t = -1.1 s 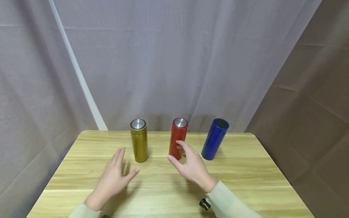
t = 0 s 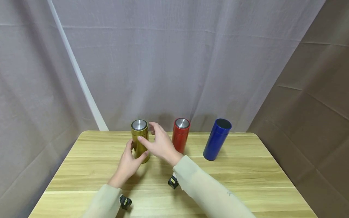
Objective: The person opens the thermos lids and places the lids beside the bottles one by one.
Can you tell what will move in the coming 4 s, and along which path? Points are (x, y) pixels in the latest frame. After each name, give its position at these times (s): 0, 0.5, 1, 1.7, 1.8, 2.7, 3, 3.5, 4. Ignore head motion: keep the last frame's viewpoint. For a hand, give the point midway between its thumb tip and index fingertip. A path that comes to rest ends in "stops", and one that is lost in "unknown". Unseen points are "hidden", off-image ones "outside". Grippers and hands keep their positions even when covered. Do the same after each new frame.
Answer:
gold thermos bottle: (141, 146) (142, 149) (146, 157) (149, 169) (150, 171) (148, 176) (144, 169) stops
gold thermos lid: (140, 127) (140, 129) (157, 143) (175, 157) (175, 159) (172, 164) (173, 161) (172, 163) (173, 164)
left hand: (148, 144) (149, 145) (154, 157) (159, 166) (160, 168) (160, 173) (156, 168) stops
right hand: (151, 130) (150, 133) (162, 144) (177, 156) (178, 158) (173, 164) (177, 160) (176, 163) (178, 159)

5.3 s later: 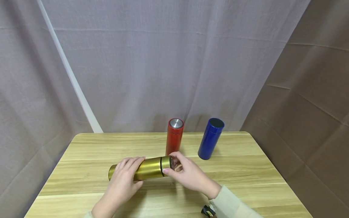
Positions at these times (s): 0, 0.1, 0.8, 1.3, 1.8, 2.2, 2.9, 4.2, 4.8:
gold thermos bottle: (136, 170) (135, 170) (136, 170) (136, 171) (136, 172) (136, 172) (136, 172) (134, 147) (134, 142)
gold thermos lid: (168, 165) (167, 165) (168, 166) (167, 166) (168, 168) (169, 169) (170, 172) (153, 172) (147, 175)
left hand: (150, 169) (149, 168) (150, 169) (150, 170) (150, 170) (150, 170) (149, 170) (142, 143) (143, 140)
right hand: (172, 163) (171, 163) (174, 161) (171, 162) (173, 163) (173, 162) (171, 170) (157, 170) (151, 173)

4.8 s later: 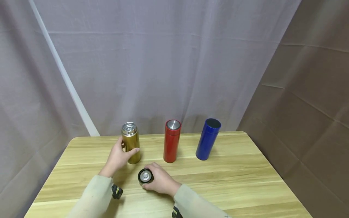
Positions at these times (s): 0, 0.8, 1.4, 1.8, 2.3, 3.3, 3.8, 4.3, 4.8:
red thermos bottle: (171, 145) (171, 145) (171, 145) (171, 145) (171, 145) (171, 146) (168, 155) (161, 161) (153, 161)
red thermos lid: (173, 127) (173, 127) (173, 127) (173, 127) (173, 127) (173, 129) (171, 136) (176, 144) (181, 148)
left hand: (140, 142) (140, 143) (134, 148) (143, 158) (161, 152) (175, 145) (176, 151) (171, 158) (166, 156)
right hand: (150, 175) (150, 176) (161, 169) (178, 155) (185, 137) (179, 129) (173, 138) (178, 144) (184, 145)

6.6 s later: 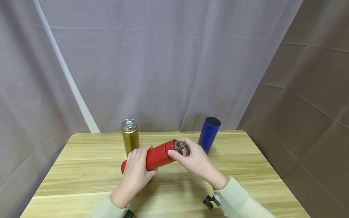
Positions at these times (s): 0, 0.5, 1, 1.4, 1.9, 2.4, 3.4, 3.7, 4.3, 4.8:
right hand: (179, 148) (178, 151) (178, 151) (177, 151) (176, 149) (177, 152) (177, 152) stops

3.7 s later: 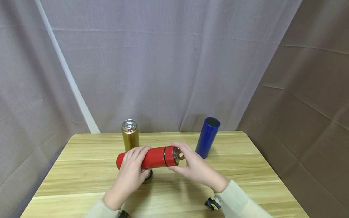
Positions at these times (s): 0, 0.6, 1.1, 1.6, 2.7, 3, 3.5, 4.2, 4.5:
red thermos bottle: (142, 159) (142, 159) (142, 159) (142, 159) (141, 160) (141, 160) (142, 160) (146, 157) (151, 152)
red thermos lid: (172, 156) (172, 156) (172, 155) (172, 156) (173, 160) (174, 161) (175, 160) (180, 158) (180, 161)
left hand: (156, 157) (156, 158) (156, 158) (156, 158) (156, 160) (156, 160) (155, 160) (155, 156) (161, 151)
right hand: (175, 156) (177, 154) (175, 154) (176, 150) (177, 154) (175, 159) (176, 159) (183, 158) (183, 159)

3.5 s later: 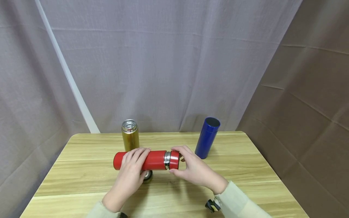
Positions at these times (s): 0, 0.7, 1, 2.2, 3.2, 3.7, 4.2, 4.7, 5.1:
red thermos bottle: (142, 160) (145, 157) (150, 152) (158, 144) (159, 140) stops
red thermos lid: (174, 160) (180, 158) (180, 161) (169, 171) stops
left hand: (155, 160) (155, 156) (161, 151) (166, 141) (167, 139) (167, 139) (167, 139) (163, 142) (161, 151)
right hand: (176, 159) (183, 158) (183, 159) (172, 169) (170, 172) (170, 171) (170, 171) (175, 168) (189, 162)

